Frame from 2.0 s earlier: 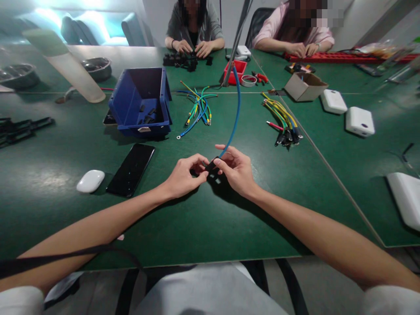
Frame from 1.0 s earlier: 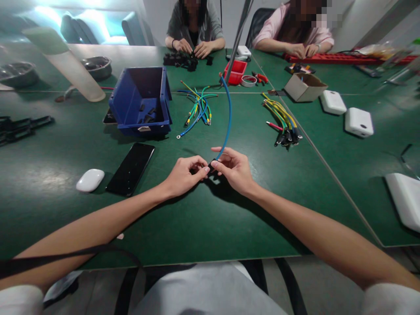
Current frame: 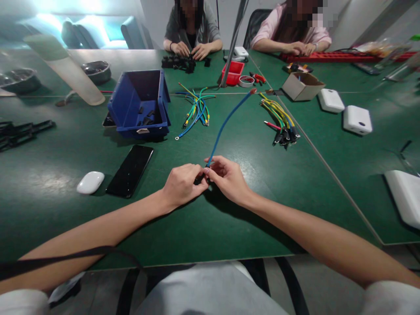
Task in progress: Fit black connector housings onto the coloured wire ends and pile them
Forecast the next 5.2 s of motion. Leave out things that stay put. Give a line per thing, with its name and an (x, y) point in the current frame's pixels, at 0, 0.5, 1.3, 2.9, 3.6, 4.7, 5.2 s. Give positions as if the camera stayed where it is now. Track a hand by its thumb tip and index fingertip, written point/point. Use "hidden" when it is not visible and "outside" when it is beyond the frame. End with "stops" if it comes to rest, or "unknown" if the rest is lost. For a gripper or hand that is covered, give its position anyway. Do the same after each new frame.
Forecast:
blue wire with black connector housing: (223, 127) (239, 133) (224, 150) (293, 99) (295, 109) (291, 116) (293, 117)
left hand: (204, 177)/(201, 180) (208, 171)/(206, 169) (202, 173)/(200, 175) unknown
right hand: (205, 171)/(204, 162) (211, 161)/(209, 154) (205, 165)/(204, 160) (276, 130)/(286, 110) (286, 129)/(293, 114) (291, 129)/(291, 122) (293, 128)/(292, 122)

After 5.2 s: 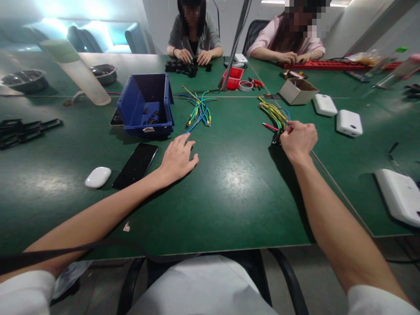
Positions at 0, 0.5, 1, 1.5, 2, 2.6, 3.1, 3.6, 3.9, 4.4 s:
blue wire with ring terminal: (197, 123) (198, 123) (199, 124) (199, 123) (209, 123) (211, 123) (210, 118) (217, 114) (216, 118) (218, 119)
left hand: (197, 156)/(196, 145) (193, 151)/(188, 141) (187, 148)/(190, 148) (186, 147)/(187, 145) (184, 147)/(187, 144) (183, 145)/(188, 144) (183, 143)/(189, 141) (192, 149)/(198, 146) stops
right hand: (290, 129)/(289, 124) (289, 129)/(288, 125) (290, 129)/(288, 127) (290, 125)/(288, 124) (278, 125)/(277, 124) (255, 132)/(253, 130) (216, 132)/(213, 133) (205, 131)/(207, 134) stops

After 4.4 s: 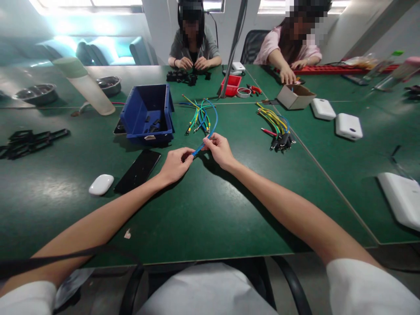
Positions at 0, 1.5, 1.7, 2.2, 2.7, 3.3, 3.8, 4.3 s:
black connector housing: hidden hidden hidden hidden hidden (149, 123) (156, 127) (184, 150)
left hand: (192, 156)/(197, 155) (158, 128)/(155, 124) (159, 129)/(154, 133) (158, 128)/(153, 134) (151, 127)/(154, 123) (150, 120)/(152, 119) (163, 124)/(162, 126) (190, 153)/(193, 149)

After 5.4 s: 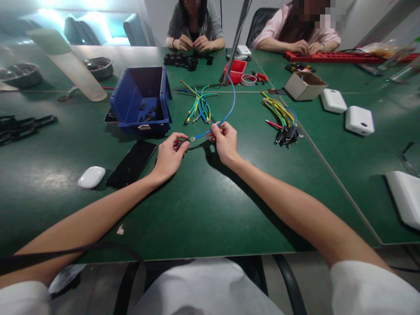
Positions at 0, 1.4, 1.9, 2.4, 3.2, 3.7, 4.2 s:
black connector housing: (182, 141) (181, 142) (182, 142) (183, 143) (185, 144) (186, 145) (190, 145)

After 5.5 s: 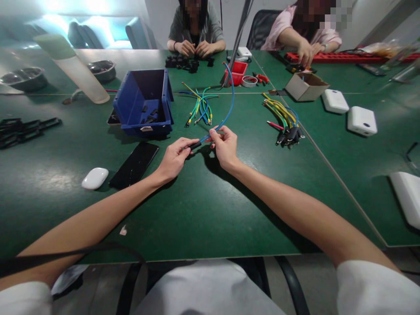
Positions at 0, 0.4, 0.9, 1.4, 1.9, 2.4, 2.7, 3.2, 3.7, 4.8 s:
blue wire with ring terminal: (229, 114) (229, 114) (227, 113) (227, 113) (229, 113) (229, 113) (229, 113) (228, 113) (227, 112) (217, 105)
left hand: (192, 149)/(201, 142) (192, 149)/(202, 142) (193, 149)/(202, 141) (193, 148)/(201, 141) (193, 149)/(198, 141) (192, 150)/(197, 142) (193, 150)/(198, 142) (195, 151)/(198, 142) (196, 151)/(197, 144) (191, 156)/(193, 150)
right hand: (210, 128)/(211, 132) (210, 128)/(211, 132) (208, 129)/(210, 133) (208, 129)/(209, 133) (208, 129)/(210, 133) (209, 129)/(210, 133) (209, 128)/(210, 133) (209, 129)/(210, 133) (207, 129)/(209, 133) (196, 140)/(199, 134)

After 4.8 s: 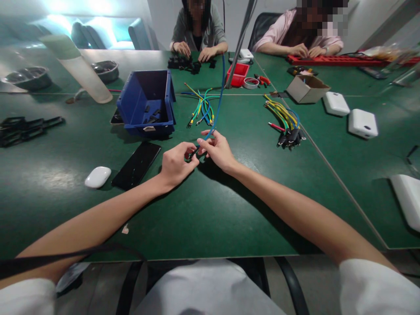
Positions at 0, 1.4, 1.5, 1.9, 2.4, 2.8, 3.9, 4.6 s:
blue wire with ring terminal: (220, 107) (238, 125) (237, 125) (235, 126) (221, 122) (211, 120) (233, 101) (281, 86)
black connector housing: (198, 148) (199, 141) (199, 142) (198, 143) (195, 143) (195, 149) (214, 138) (249, 133)
left hand: (193, 157)/(195, 150) (197, 150)/(196, 147) (197, 150)/(197, 148) (197, 149)/(195, 149) (193, 151)/(192, 153) (194, 156)/(191, 159) (199, 158)/(195, 158) (198, 156)/(194, 157)
right hand: (198, 140)/(201, 135) (204, 136)/(214, 131) (204, 137)/(213, 130) (203, 138)/(212, 132) (199, 138)/(204, 129) (195, 141)/(199, 125) (216, 133)/(225, 117) (250, 128)/(264, 107)

